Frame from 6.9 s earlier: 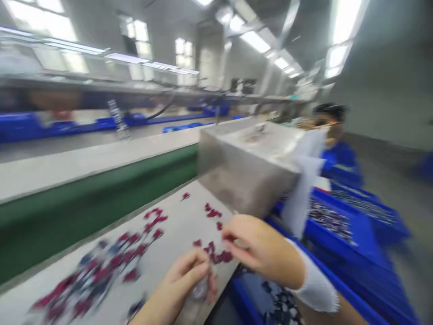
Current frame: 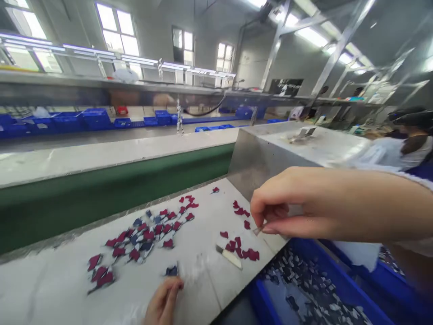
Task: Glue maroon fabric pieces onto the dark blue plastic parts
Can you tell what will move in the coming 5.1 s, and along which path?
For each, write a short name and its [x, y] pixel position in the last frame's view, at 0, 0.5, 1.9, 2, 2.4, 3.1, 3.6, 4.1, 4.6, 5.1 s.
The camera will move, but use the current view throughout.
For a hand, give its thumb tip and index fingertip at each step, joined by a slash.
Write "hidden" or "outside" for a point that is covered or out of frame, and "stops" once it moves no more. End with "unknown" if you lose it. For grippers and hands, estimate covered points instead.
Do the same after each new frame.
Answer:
small translucent glue bottle: hidden [178, 289] [179, 311] [182, 312] [192, 321] [196, 305] [198, 296] [206, 281] [214, 317] [212, 308]
small dark glue nozzle tip: hidden [182, 279] [190, 288] [191, 285] [196, 291] [200, 288] [203, 287] [201, 293] [198, 302] [195, 313]
left hand: [178, 282]/[182, 285] [189, 295]/[178, 282] [181, 290]/[191, 299] [181, 289]/[193, 301] [194, 294]/[204, 308] [209, 297]/[213, 317] [205, 290]/[201, 287] [212, 284]/[209, 279] [206, 318]/[214, 307] [202, 307]/[209, 308]
right hand: [270, 224]/[266, 233] [194, 271]/[198, 264] [192, 281]/[197, 279] [190, 290]/[191, 293] [191, 291]/[195, 297] [206, 296]/[208, 306] [224, 261]/[226, 251] [220, 278]/[220, 256] outside outside

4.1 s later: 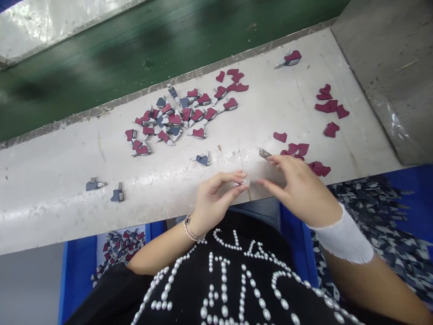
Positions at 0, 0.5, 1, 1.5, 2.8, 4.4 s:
small translucent glue bottle: [238, 185] [245, 235] [244, 229] [246, 216] [271, 170] hidden
small dark glue nozzle tip: [229, 190] [224, 202] [217, 220] [180, 192] [178, 156] [178, 156]
left hand: [246, 189]/[243, 184] [232, 240]/[247, 230] [228, 228]/[239, 231] [180, 193]/[193, 185] [223, 146]/[220, 147] [226, 217]/[229, 212]
right hand: [256, 183]/[262, 161] [238, 261]/[224, 238] [227, 255]/[216, 233] [227, 227]/[234, 218] [263, 180]/[261, 164] unknown

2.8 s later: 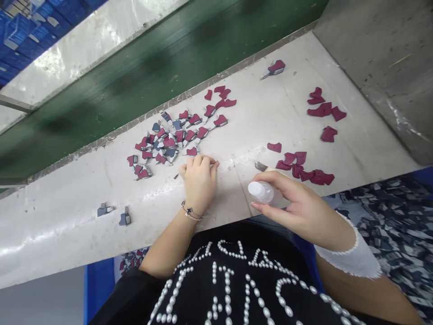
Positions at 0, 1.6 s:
left hand: [217, 163]/[215, 164] [217, 247]/[217, 244]

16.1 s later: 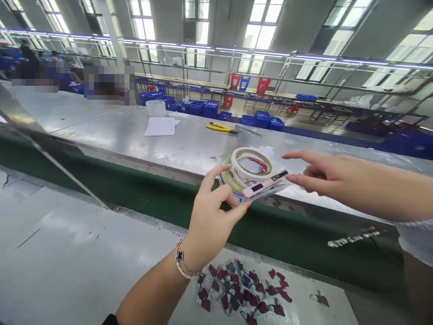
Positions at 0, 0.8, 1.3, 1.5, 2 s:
clear plastic box of small items: [252, 187] [254, 182] [252, 181] [252, 179] [262, 176]
bunch of tape rolls with pink cutter: [252, 169] [254, 168] [271, 163] [280, 160] [272, 152]
left hand: [246, 201]/[233, 211] [265, 190]/[241, 137] [260, 195]/[242, 157] [257, 200]/[242, 157] [255, 200]/[245, 167]
right hand: [290, 173]/[284, 152] [250, 180]/[251, 169] unknown

